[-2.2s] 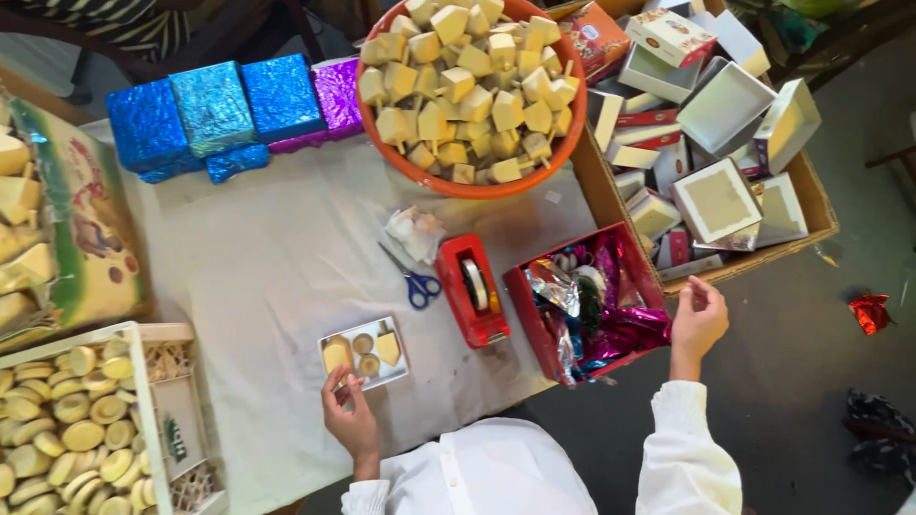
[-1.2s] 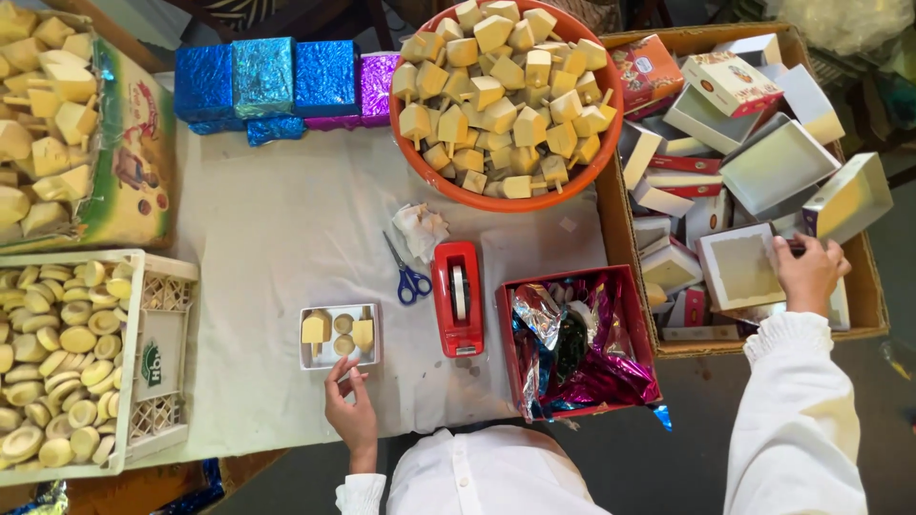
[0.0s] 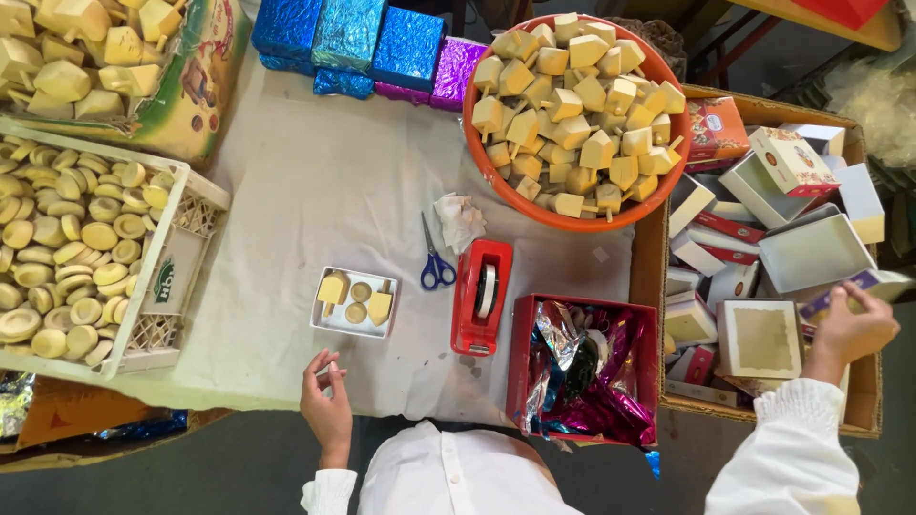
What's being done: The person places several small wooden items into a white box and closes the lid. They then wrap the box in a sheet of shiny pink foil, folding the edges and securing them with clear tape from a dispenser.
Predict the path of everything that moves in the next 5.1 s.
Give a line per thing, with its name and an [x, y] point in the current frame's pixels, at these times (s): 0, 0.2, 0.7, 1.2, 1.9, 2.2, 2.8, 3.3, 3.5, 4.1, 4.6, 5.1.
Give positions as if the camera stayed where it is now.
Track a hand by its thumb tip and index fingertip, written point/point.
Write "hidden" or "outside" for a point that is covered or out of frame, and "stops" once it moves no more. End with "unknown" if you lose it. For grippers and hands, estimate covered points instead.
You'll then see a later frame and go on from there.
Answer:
white patterned box lid with purple sides: [859, 292] [776, 274] [417, 326] [358, 330] [343, 301] [344, 300] [350, 305] [352, 300] [345, 275] [331, 264] stops
left hand: [333, 364]/[327, 350] [334, 359]/[328, 345] [357, 334]/[364, 323] [322, 335]/[333, 322] [312, 297]/[314, 290] [312, 298]/[318, 290] [316, 315]/[320, 306] [314, 312]/[315, 298] [305, 287]/[305, 274] [331, 251]/[328, 227] [331, 252]/[331, 229] [330, 298]/[300, 231]
right hand: [827, 295]/[838, 288] [771, 273]/[783, 264] [431, 362]/[432, 344] [402, 324]/[409, 307] [386, 307]/[403, 292] [387, 305]/[403, 289] [380, 321]/[400, 302] [384, 317]/[402, 301] [378, 297]/[396, 279] [340, 256]/[357, 229] [338, 258]/[353, 233] [393, 231]/[411, 207]

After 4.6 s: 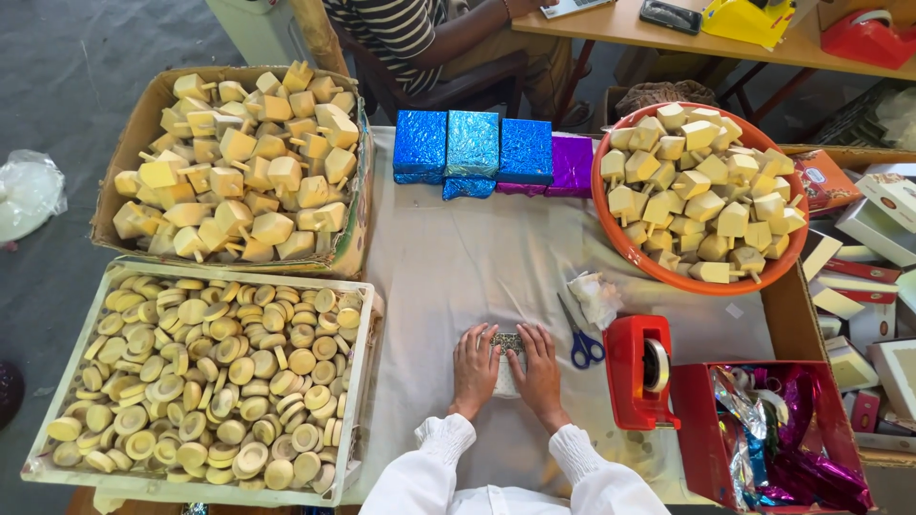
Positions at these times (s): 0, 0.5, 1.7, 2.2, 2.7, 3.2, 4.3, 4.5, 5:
crumpled white cloth: [595, 299] [595, 299] [527, 331] [516, 365] [490, 348] [531, 369] [491, 347] [498, 326] [533, 329]
left hand: [498, 347]/[494, 325] [513, 393]/[477, 333] [514, 390]/[465, 335] [514, 390]/[467, 338] [506, 377]/[463, 337] [514, 389]/[465, 337] [504, 382]/[465, 337] [511, 386]/[464, 337] [514, 390]/[468, 339]
right hand: [509, 351]/[519, 326] [556, 318]/[572, 294] [524, 349]/[514, 335] [521, 383]/[506, 366] [494, 369]/[479, 348] [536, 384]/[522, 374] [489, 375]/[474, 348] [491, 358]/[479, 332] [524, 357]/[511, 332]

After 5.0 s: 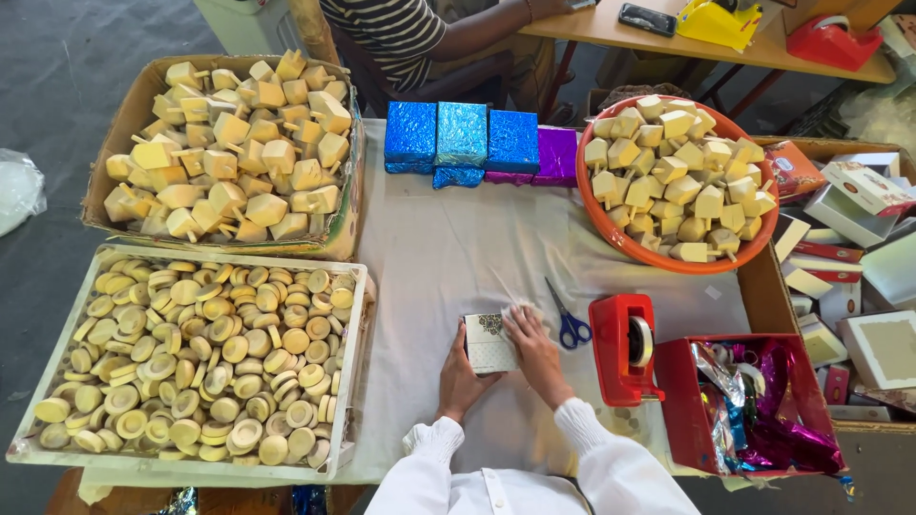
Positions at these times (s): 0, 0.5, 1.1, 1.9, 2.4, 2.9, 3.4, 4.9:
crumpled white cloth: [522, 315] [507, 351] [487, 343] [500, 354] [486, 343] [514, 315] [489, 344] [502, 355]
left hand: [506, 374]/[460, 324] [502, 372]/[460, 325] [491, 361]/[459, 326] [496, 369]/[457, 326] [487, 360]/[459, 325] [503, 373]/[460, 324] [489, 360]/[461, 327] [499, 370]/[462, 327]
right hand: [514, 341]/[502, 317] [513, 372]/[493, 349] [487, 370]/[473, 342] [495, 374]/[483, 350] [486, 368]/[473, 340] [504, 338]/[493, 313] [485, 371]/[473, 346] [500, 380]/[486, 352]

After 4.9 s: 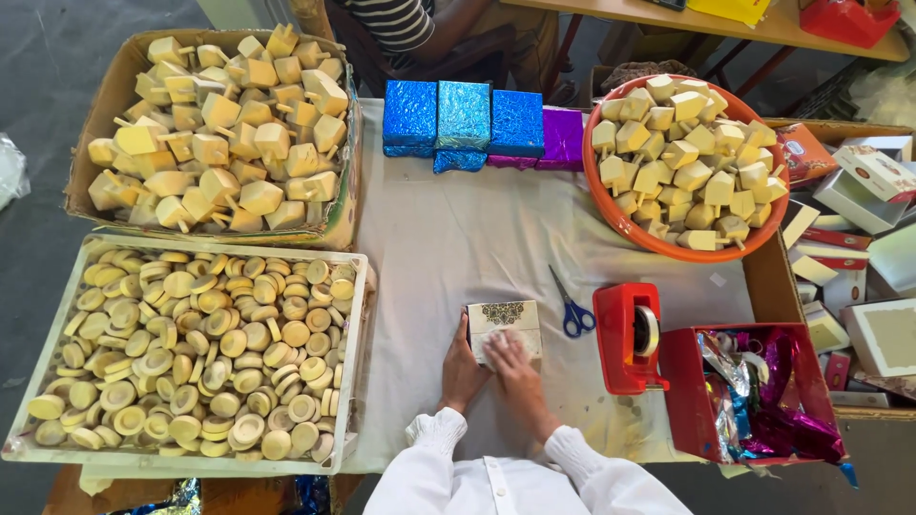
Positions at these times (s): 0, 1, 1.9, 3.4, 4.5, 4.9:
crumpled white cloth: [502, 343] [495, 318] [529, 304] [528, 313] [602, 314] [678, 289]
right hand: [500, 369]/[486, 341] [491, 343]/[477, 322] [522, 316]/[520, 295] [520, 339]/[514, 317] [608, 339]/[611, 313] [679, 296]/[697, 287]

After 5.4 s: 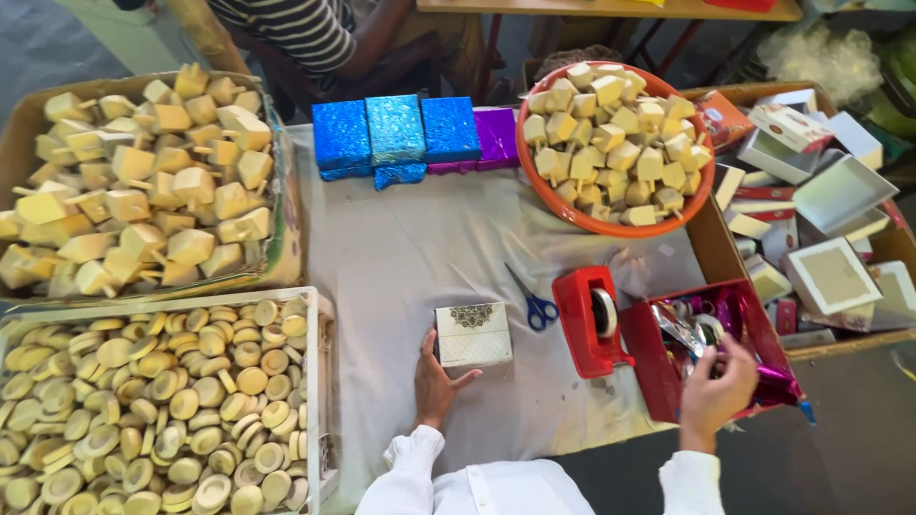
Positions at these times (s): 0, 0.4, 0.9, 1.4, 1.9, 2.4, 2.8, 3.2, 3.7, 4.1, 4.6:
shiny pink foil sheet with silver back: [756, 366] [756, 366] [756, 366] [756, 366] [756, 366] [756, 366] [756, 366] [756, 366] [756, 366] [781, 359] [786, 363]
blue and silver foil scrap: [683, 330] [683, 330] [679, 329] [770, 312] [757, 350] [741, 346] [746, 332] [751, 326] [755, 316] hidden hidden
dark green foil scrap: [711, 338] [711, 338] [711, 338] [711, 338] [711, 338] [711, 338] [692, 343] [698, 335] [702, 339] [699, 344] [721, 336]
left hand: [481, 369]/[430, 330] [480, 364]/[432, 328] [473, 360]/[433, 328] [469, 359]/[436, 330] [447, 362]/[419, 345] [691, 360]/[705, 348] [664, 370]/[669, 372] [707, 384]/[704, 377] [699, 367]/[698, 372] [720, 362]/[732, 362] [715, 354]/[720, 356]
right hand: [706, 348]/[714, 339] [682, 363]/[696, 363] [690, 337]/[700, 325] [770, 325]/[777, 326] [780, 365]/[780, 362] [749, 361]/[751, 354] [749, 357]/[752, 350] [750, 352]/[755, 341] [731, 359]/[752, 332] [700, 367]/[703, 334] [712, 359]/[723, 331]

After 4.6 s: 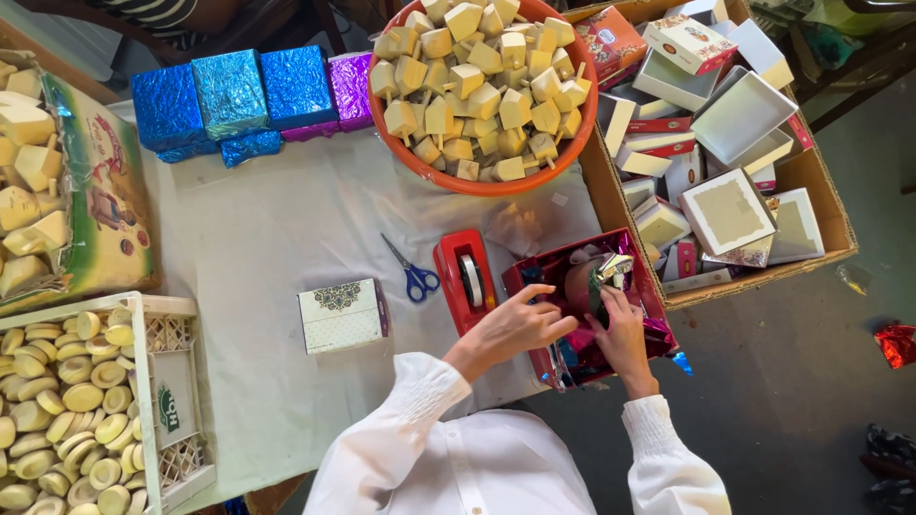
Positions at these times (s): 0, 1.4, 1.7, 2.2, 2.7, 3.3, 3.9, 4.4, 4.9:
white patterned box lid with purple sides: [342, 315] [342, 315] [342, 315] [342, 315] [342, 315] [342, 315] [335, 317] [366, 317] [293, 337]
shiny pink foil sheet with silver back: [601, 336] [492, 322] [453, 332] [395, 363] [223, 412] [267, 374] [224, 357] [245, 349] [335, 331]
dark green foil scrap: [600, 293] [587, 301] [578, 300] stops
left hand: [557, 323]/[560, 326] [377, 341]/[388, 327] [344, 348]/[348, 336] [305, 364]/[293, 358] [187, 390]/[174, 384] [308, 369]/[294, 337] [279, 359]/[258, 328] [301, 351]/[284, 322] [370, 349]/[354, 324]
right hand: [589, 318]/[598, 289] [587, 330]/[583, 302] [586, 340]/[583, 306] [450, 377]/[452, 332] [295, 428]/[282, 385] [348, 317]/[353, 296] [342, 358]/[316, 287] [364, 366]/[365, 291] [301, 383]/[290, 307]

